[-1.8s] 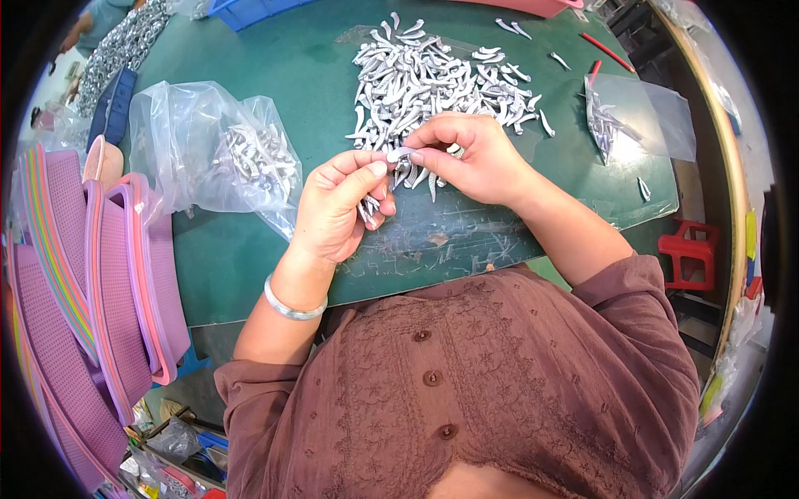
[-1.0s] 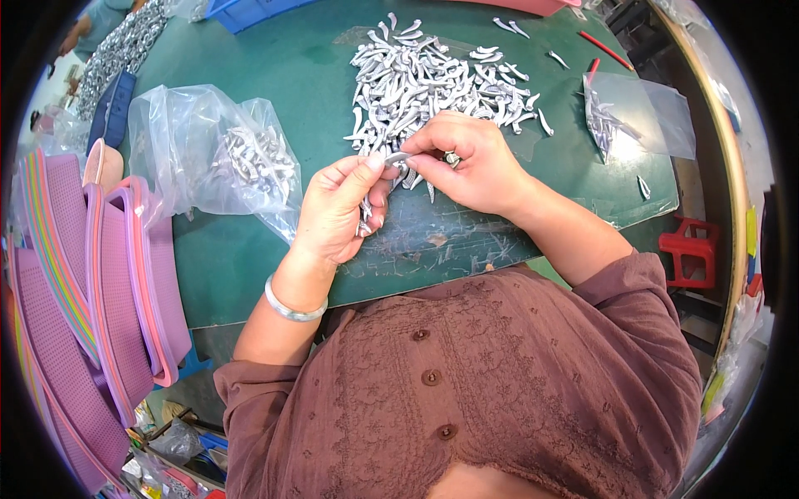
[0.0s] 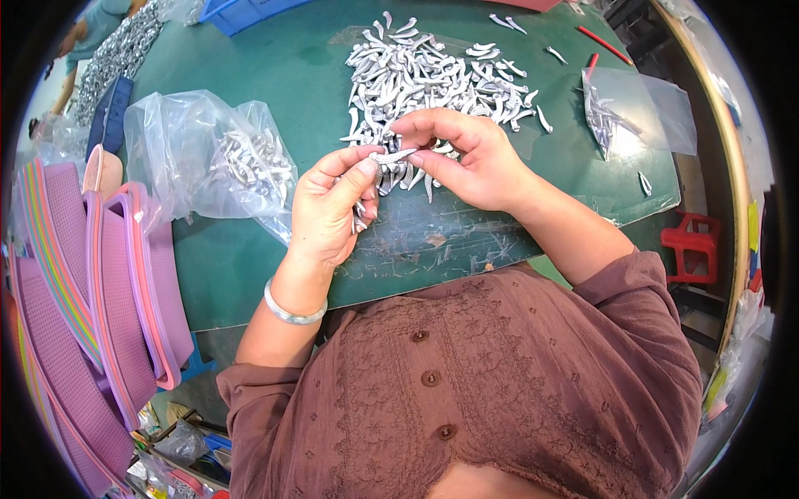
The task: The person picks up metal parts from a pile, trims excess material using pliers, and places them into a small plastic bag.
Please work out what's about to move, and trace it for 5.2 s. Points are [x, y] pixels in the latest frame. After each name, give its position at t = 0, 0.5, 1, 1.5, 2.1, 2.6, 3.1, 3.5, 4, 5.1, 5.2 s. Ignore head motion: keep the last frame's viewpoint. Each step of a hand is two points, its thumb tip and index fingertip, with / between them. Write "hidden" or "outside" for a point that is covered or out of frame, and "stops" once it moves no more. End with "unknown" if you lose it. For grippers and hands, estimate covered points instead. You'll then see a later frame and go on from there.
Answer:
bunch of curved silver metal parts: [358, 217] [354, 203] [135, 185] hidden hidden hidden hidden hidden hidden hidden hidden
curved silver metal part: [393, 156] [363, 182] [140, 171] hidden hidden hidden hidden hidden hidden hidden hidden
curved silver metal part: hidden hidden hidden hidden hidden hidden hidden [392, 168] [398, 156] stops
left hand: [368, 164]/[378, 151] [337, 162]/[358, 167] [135, 144]/[146, 136] [188, 133]/[198, 122] [351, 179]/[347, 153] [365, 198]/[364, 169] [375, 193]/[370, 171] [379, 187]/[377, 166] [398, 169]/[395, 152] [393, 175]/[386, 162] [392, 174]/[387, 163]
right hand: [416, 156]/[400, 128] [419, 188]/[404, 175] outside outside [406, 144]/[383, 112] [427, 173]/[415, 152] [420, 172]/[408, 155] [413, 170]/[405, 159] [413, 151]/[414, 157] [425, 154]/[420, 149] [424, 154]/[422, 149]

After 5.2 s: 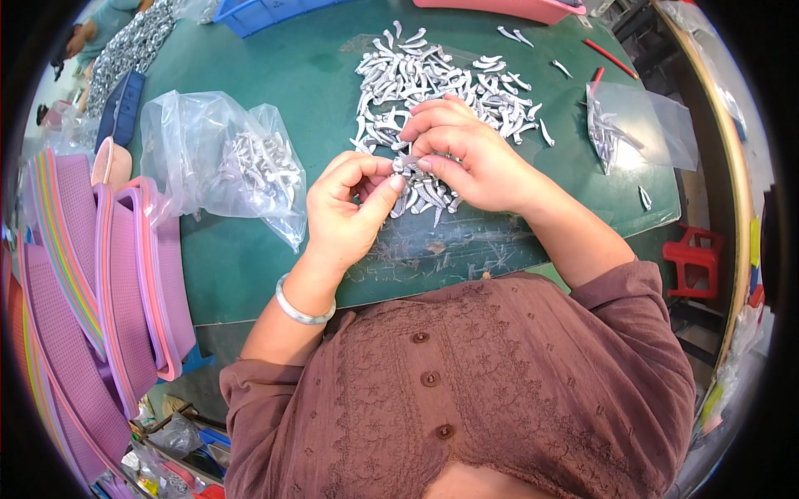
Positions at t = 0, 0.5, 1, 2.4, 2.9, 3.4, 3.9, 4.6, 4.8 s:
curved silver metal part: [404, 163] [401, 160] [402, 161] [401, 166] [403, 167] [404, 166] [503, 32] [523, 38] [523, 38]
left hand: [397, 182]/[393, 171] [390, 173]/[391, 159] [390, 180]/[387, 150] [391, 180]/[387, 157] [394, 182]/[389, 162] [395, 183]/[390, 162] [389, 180]/[382, 153] [380, 173]/[381, 158] [379, 173]/[382, 158]
right hand: [428, 164]/[426, 159] [430, 161]/[426, 158] [425, 163]/[421, 154] [424, 163]/[423, 153] [426, 163]/[424, 153] [427, 164]/[423, 154] [515, 42]/[513, 39] [475, 100]/[468, 94] [477, 99]/[467, 91]

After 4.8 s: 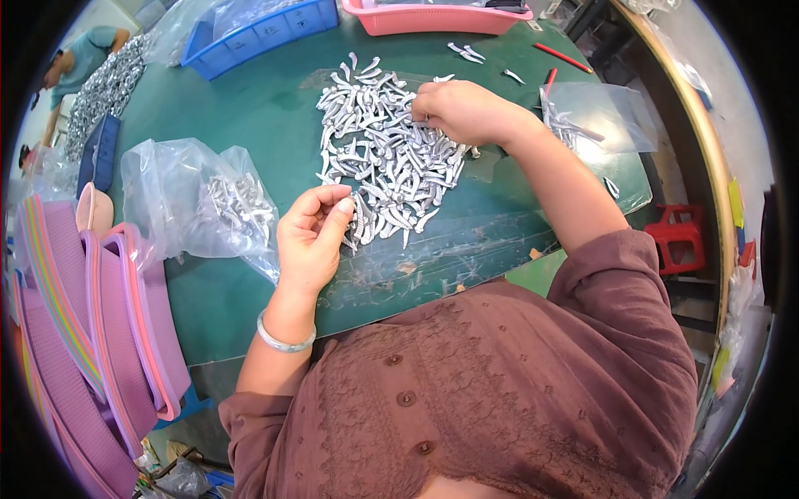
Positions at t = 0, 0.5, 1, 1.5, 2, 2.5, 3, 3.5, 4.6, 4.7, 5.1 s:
curved silver metal part: hidden hidden hidden hidden hidden hidden hidden [418, 159] [377, 197] stops
left hand: [345, 204]/[347, 189] [353, 205]/[354, 195] [346, 203]/[343, 192] [343, 203]/[344, 192] [327, 200]/[335, 192] [332, 204]/[340, 197] [333, 202]/[341, 195] [342, 203]/[350, 196] [366, 203]/[373, 199] stops
right hand: [433, 120]/[422, 114] [360, 177]/[361, 171] [364, 183]/[365, 182] [365, 186]/[366, 185] [391, 185]/[387, 175] [651, 119]/[654, 108] [447, 165]/[440, 154] [433, 166]/[429, 158] [387, 197]/[380, 184] stops

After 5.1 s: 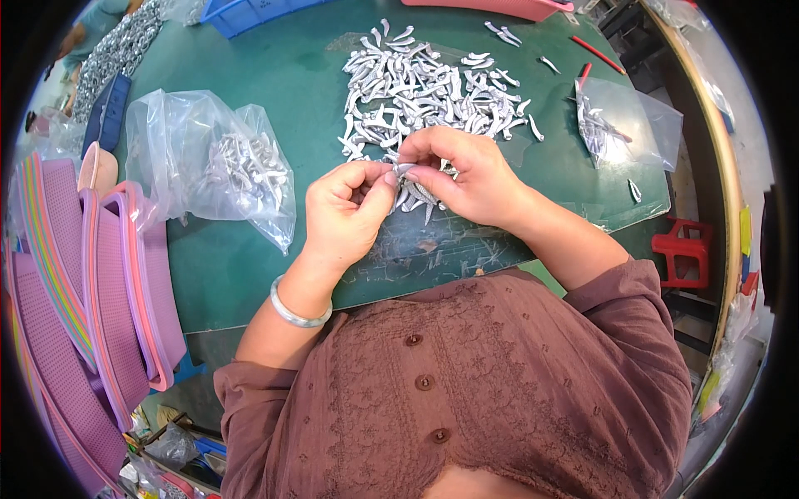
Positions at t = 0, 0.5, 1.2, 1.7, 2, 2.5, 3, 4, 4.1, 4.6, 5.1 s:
left hand: [391, 177]/[395, 174] [383, 175]/[392, 167] [388, 174]/[393, 162] [389, 173]/[393, 165] [386, 168]/[393, 162] [378, 165]/[387, 159] [380, 167]/[388, 160] [377, 166]/[391, 162] [377, 165]/[391, 162] [379, 168]/[391, 163] [392, 179]/[388, 150]
right hand: [415, 172]/[410, 153] [418, 165]/[413, 146] [420, 164]/[406, 160] [420, 166]/[404, 163] [417, 169]/[406, 174] [427, 149]/[408, 159] [429, 150]/[409, 157] [428, 155]/[410, 157] [428, 155]/[410, 157] [429, 150]/[410, 155] [423, 172]/[408, 149]

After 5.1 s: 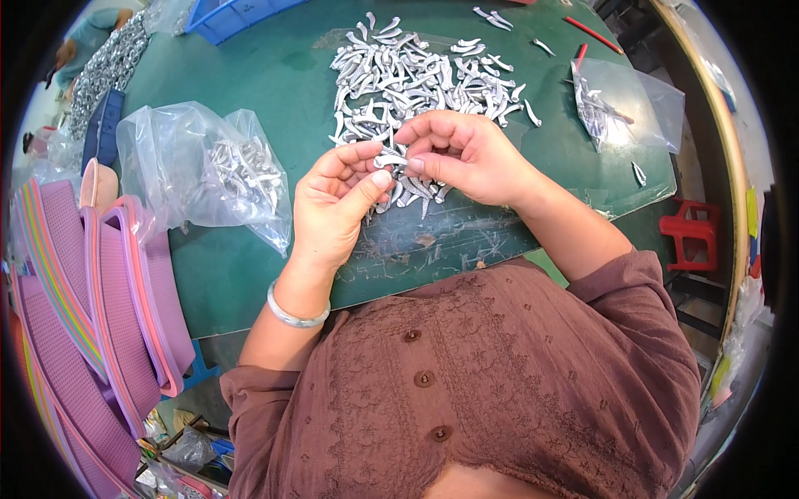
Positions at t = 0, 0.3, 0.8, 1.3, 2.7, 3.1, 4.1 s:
right hand: [415, 166]/[399, 143] [414, 168]/[399, 145] [413, 171]/[400, 152] [412, 172]/[400, 152] [412, 172]/[397, 163] [412, 173]/[397, 165] [413, 168]/[402, 157]

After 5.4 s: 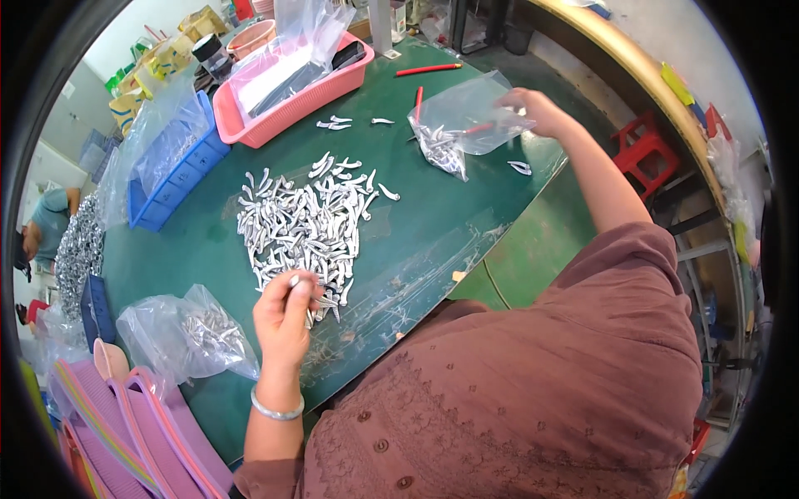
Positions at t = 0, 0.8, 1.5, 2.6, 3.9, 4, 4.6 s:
red-handled pliers: [433, 126] [478, 80] [550, 195] [343, 297] [336, 301] [338, 302] [333, 298]
curved silver metal part: [295, 282] [427, 106] [472, 275] [303, 309] stops
left hand: [306, 280]/[311, 271] [435, 115]/[436, 119] [478, 278]/[483, 276] [309, 315]/[309, 302] [308, 316]/[306, 306] stops
right hand: [510, 116]/[503, 103] [502, 88]/[503, 85] [580, 241]/[551, 219] [392, 283]/[354, 260] [389, 282]/[352, 266] [388, 286]/[354, 271] [385, 273]/[350, 257]

